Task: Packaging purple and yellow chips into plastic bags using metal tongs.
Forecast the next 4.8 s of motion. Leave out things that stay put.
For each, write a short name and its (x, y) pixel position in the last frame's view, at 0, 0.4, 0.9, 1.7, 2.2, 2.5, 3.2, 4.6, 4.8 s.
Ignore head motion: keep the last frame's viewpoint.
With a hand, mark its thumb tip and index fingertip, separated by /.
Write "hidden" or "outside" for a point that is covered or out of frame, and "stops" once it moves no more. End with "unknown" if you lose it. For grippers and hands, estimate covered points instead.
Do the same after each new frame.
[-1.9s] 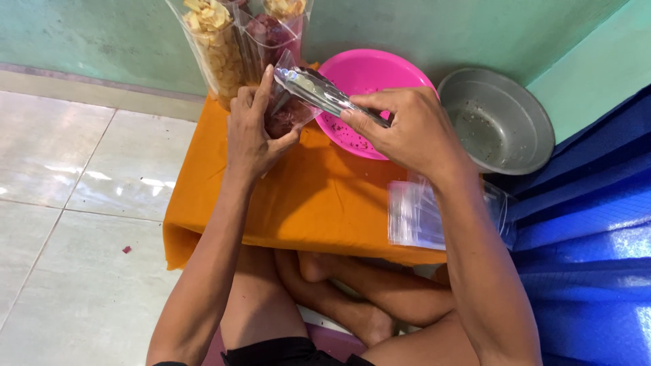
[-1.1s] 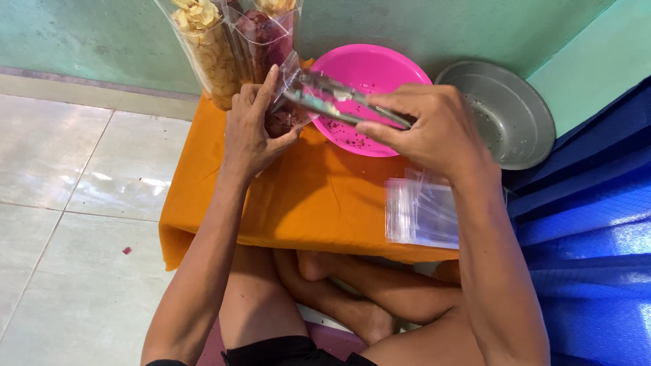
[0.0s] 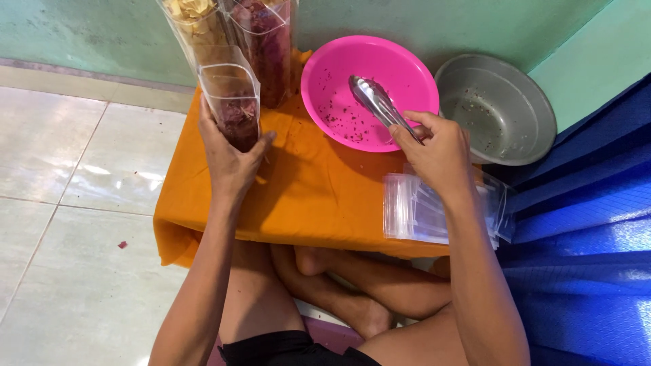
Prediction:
metal tongs: (384, 108) (382, 120) (373, 107) (389, 103) (393, 102) (405, 86) (400, 85) (409, 87) (394, 115)
partly filled clear bag of purple chips: (234, 106) (230, 106) (232, 104) (234, 103) (231, 100) (229, 101) (246, 98) stops
pink plastic bowl: (369, 93) (369, 93) (369, 93) (369, 93) (369, 93) (369, 93) (369, 93) (389, 86) (384, 87)
left hand: (274, 133)/(197, 95) (273, 129)/(206, 94) (273, 126)/(206, 94) (274, 124)/(213, 98) (273, 124)/(211, 97) (276, 128)/(203, 98) (313, 156)/(301, 141) (329, 124)/(326, 107) (326, 125)/(323, 108)
right hand: (395, 129)/(405, 115) (390, 135)/(402, 115) (385, 124)/(393, 112) (388, 131)/(398, 114) (395, 128)/(404, 112) (420, 117)/(424, 103) (412, 102)/(416, 96) (423, 117)/(425, 105) (409, 137)/(409, 123)

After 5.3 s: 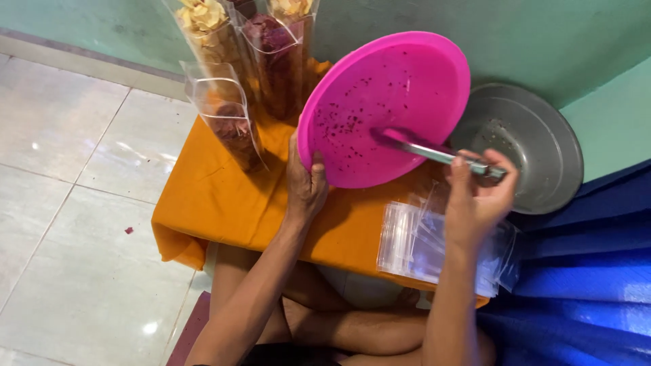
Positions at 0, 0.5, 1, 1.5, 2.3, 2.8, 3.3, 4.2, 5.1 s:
metal tongs: (437, 154) (431, 157) (379, 160) (420, 154) (282, 98) (429, 112) (501, 161) (591, 195) (609, 192)
gray plastic bowl: (517, 148) (517, 148) (517, 148) (517, 148) (517, 148) (517, 148) (517, 148) (532, 142) (550, 142)
left hand: (321, 158)/(314, 124) (322, 157)/(318, 129) (329, 157)/(328, 134) (321, 140)/(326, 137) (268, 126)/(182, 85) (244, 157)/(188, 138) (343, 148)/(309, 127) (458, 163)/(457, 149) (460, 164)/(459, 142)
right hand: (459, 159)/(490, 150) (456, 178)/(473, 177) (413, 179)/(418, 181) (454, 177)/(461, 180) (326, 116)/(356, 103) (465, 138)/(488, 139) (515, 181)/(541, 186) (591, 220)/(618, 228) (605, 207)/(627, 221)

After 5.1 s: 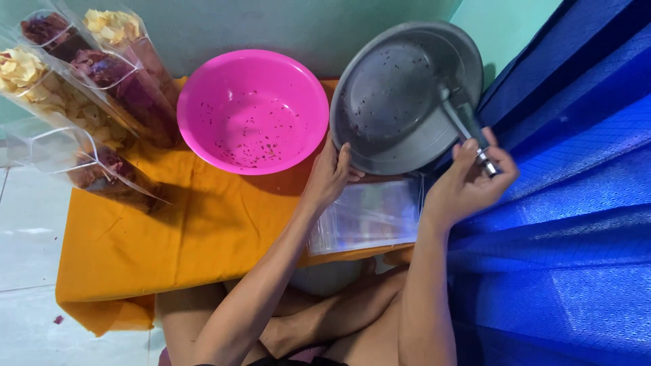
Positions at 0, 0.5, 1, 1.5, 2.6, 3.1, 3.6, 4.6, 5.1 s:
metal tongs: (466, 127) (422, 150) (410, 158) (403, 156) (301, 184) (295, 190) (300, 184) (310, 181) (307, 181)
gray plastic bowl: (406, 99) (404, 102) (399, 102) (382, 102) (376, 120) stops
left hand: (348, 142)/(343, 121) (348, 144)/(342, 121) (349, 144)/(339, 119) (347, 134)/(347, 130) (214, 237)/(223, 231) (215, 235)/(224, 230) (216, 234)/(224, 228) (223, 233)/(229, 232) (134, 194)/outside
right hand: (468, 141)/(487, 147) (425, 160)/(442, 155) (430, 166)/(445, 166) (424, 163)/(437, 165) (345, 207)/(351, 201) (336, 212)/(346, 203) (341, 207)/(353, 200) (345, 205)/(355, 198) (340, 202)/(349, 196)

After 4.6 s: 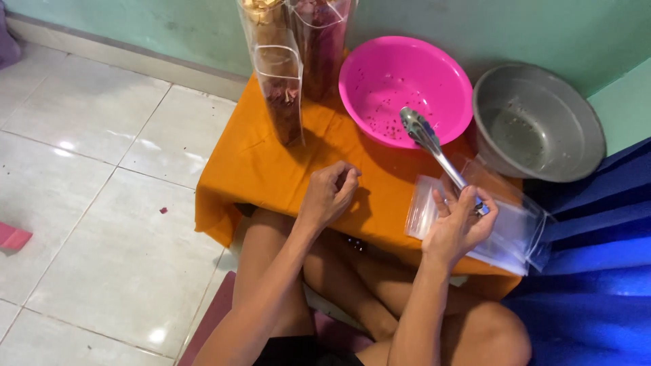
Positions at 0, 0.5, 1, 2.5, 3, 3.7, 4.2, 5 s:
metal tongs: (441, 160) (439, 157) (429, 144) (460, 130) (485, 110) (450, 109) (472, 108) (417, 128)
partly filled clear bag of purple chips: (282, 97) (282, 97) (314, 103) (332, 102) (350, 119) (342, 122) (328, 121) (319, 116)
left hand: (354, 171)/(354, 175) (311, 107)/(234, 66) (338, 133)/(284, 87) (341, 121)/(300, 74) (352, 147)/(332, 83) (369, 130)/(350, 47) (357, 122)/(340, 68) (336, 108)/(319, 62)
right hand: (472, 191)/(479, 191) (466, 187)/(473, 188) (458, 172)/(470, 174) (485, 152)/(506, 148) (537, 128)/(553, 126) (496, 118)/(515, 111) (515, 120)/(533, 116) (426, 141)/(449, 139)

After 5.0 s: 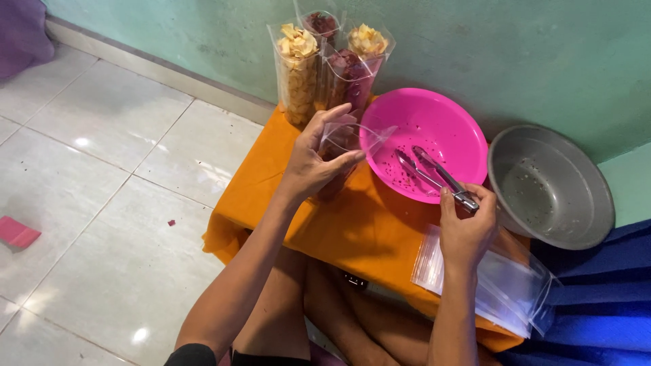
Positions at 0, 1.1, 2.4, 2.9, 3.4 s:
partly filled clear bag of purple chips: (342, 155) (341, 163) (349, 179) stops
left hand: (361, 152)/(349, 108) (337, 160)/(339, 130) (330, 152)/(329, 148) (326, 153)/(326, 151) (324, 159)/(323, 155)
right hand: (444, 190)/(467, 190) (366, 167)/(375, 157) (386, 169)/(387, 165) (388, 174)/(390, 174) (394, 177)/(389, 170)

